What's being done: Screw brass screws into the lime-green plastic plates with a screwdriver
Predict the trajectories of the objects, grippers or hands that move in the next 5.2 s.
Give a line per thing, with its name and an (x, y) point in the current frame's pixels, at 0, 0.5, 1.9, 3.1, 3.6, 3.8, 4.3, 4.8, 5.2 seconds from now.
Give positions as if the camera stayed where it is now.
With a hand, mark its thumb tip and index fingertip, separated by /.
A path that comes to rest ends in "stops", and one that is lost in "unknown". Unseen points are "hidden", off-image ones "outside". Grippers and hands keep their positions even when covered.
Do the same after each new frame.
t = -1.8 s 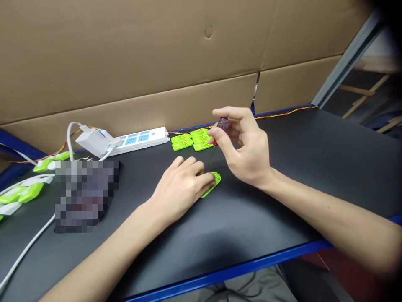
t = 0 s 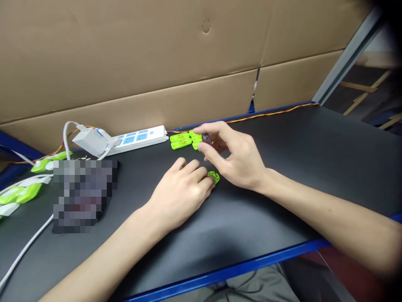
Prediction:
purple and red screwdriver: (207, 144) (211, 144) (208, 145) (218, 133) (219, 134) stops
lime-green plastic plate: (211, 179) (203, 181) (205, 179) (180, 145) stops
left hand: (214, 184)/(208, 184) (205, 188)/(201, 177) (207, 186)/(205, 182) (181, 165)/(184, 155) (195, 187)/(200, 183) (194, 187)/(200, 183) (206, 210)/(208, 175) (209, 222)/(210, 176) unknown
right hand: (201, 147)/(194, 135) (203, 144)/(199, 129) (200, 148)/(196, 132) (215, 138)/(212, 127) (218, 140)/(213, 125) (218, 139)/(212, 124) (217, 143)/(212, 125) stops

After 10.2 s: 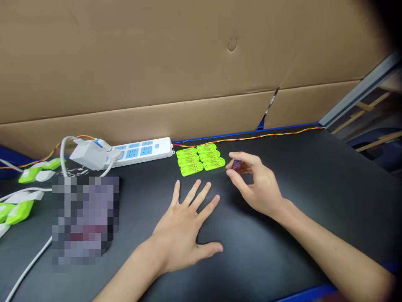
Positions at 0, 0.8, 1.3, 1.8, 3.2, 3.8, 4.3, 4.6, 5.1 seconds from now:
purple and red screwdriver: (236, 167) (236, 167) (239, 165) (231, 184) (231, 185) (231, 189) (231, 194) stops
lime-green plastic plate: (192, 169) (195, 171) (214, 201) (216, 206) stops
left hand: (222, 249)/(223, 198) (207, 205)/(201, 179) (214, 222)/(219, 210) (212, 214)/(213, 205) (212, 216)/(217, 204) stops
right hand: (230, 174)/(229, 155) (230, 174)/(229, 156) (235, 170)/(232, 155) (225, 188)/(227, 169) (230, 189)/(227, 168) (226, 191)/(224, 182) (225, 195)/(222, 190) (234, 193)/(224, 184) (232, 192)/(225, 189)

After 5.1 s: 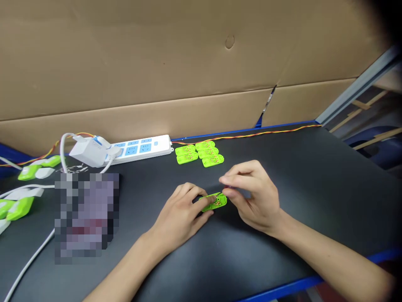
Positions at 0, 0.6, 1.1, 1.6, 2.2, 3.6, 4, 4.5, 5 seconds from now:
right hand: (229, 187)/(222, 183) (234, 187)/(225, 177) (234, 189)/(224, 181) (230, 189)/(223, 185) (235, 189)/(224, 183) (227, 189)/(224, 176) (231, 187)/(225, 176) (230, 186)/(230, 168) (226, 187)/(222, 169)

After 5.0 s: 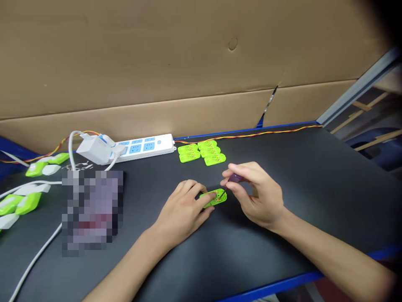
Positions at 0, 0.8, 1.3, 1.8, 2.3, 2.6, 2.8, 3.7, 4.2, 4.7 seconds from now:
purple and red screwdriver: (231, 181) (227, 187) (227, 189) (227, 196) stops
right hand: (228, 183)/(225, 166) (228, 189)/(224, 176) (225, 191)/(223, 187) (224, 197)/(220, 192) (232, 190)/(222, 185) (233, 191)/(218, 185) (228, 197)/(219, 191) (234, 189)/(224, 185) (233, 191)/(223, 187) (229, 192)/(221, 189)

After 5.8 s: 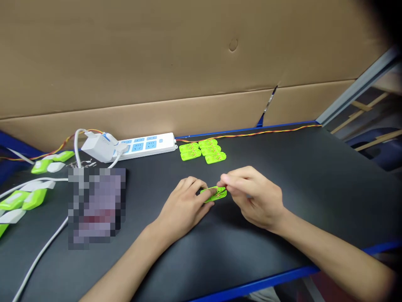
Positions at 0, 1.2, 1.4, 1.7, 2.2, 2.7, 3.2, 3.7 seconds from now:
purple and red screwdriver: (227, 187) (232, 187) (229, 189) (232, 186) (228, 185) (232, 179) stops
right hand: (230, 188)/(220, 180) (241, 187)/(229, 182) (228, 190)/(222, 185) (232, 189)/(226, 182) (230, 186)/(222, 174) (236, 181)/(232, 172) (232, 183)/(229, 172) (235, 182)/(228, 173)

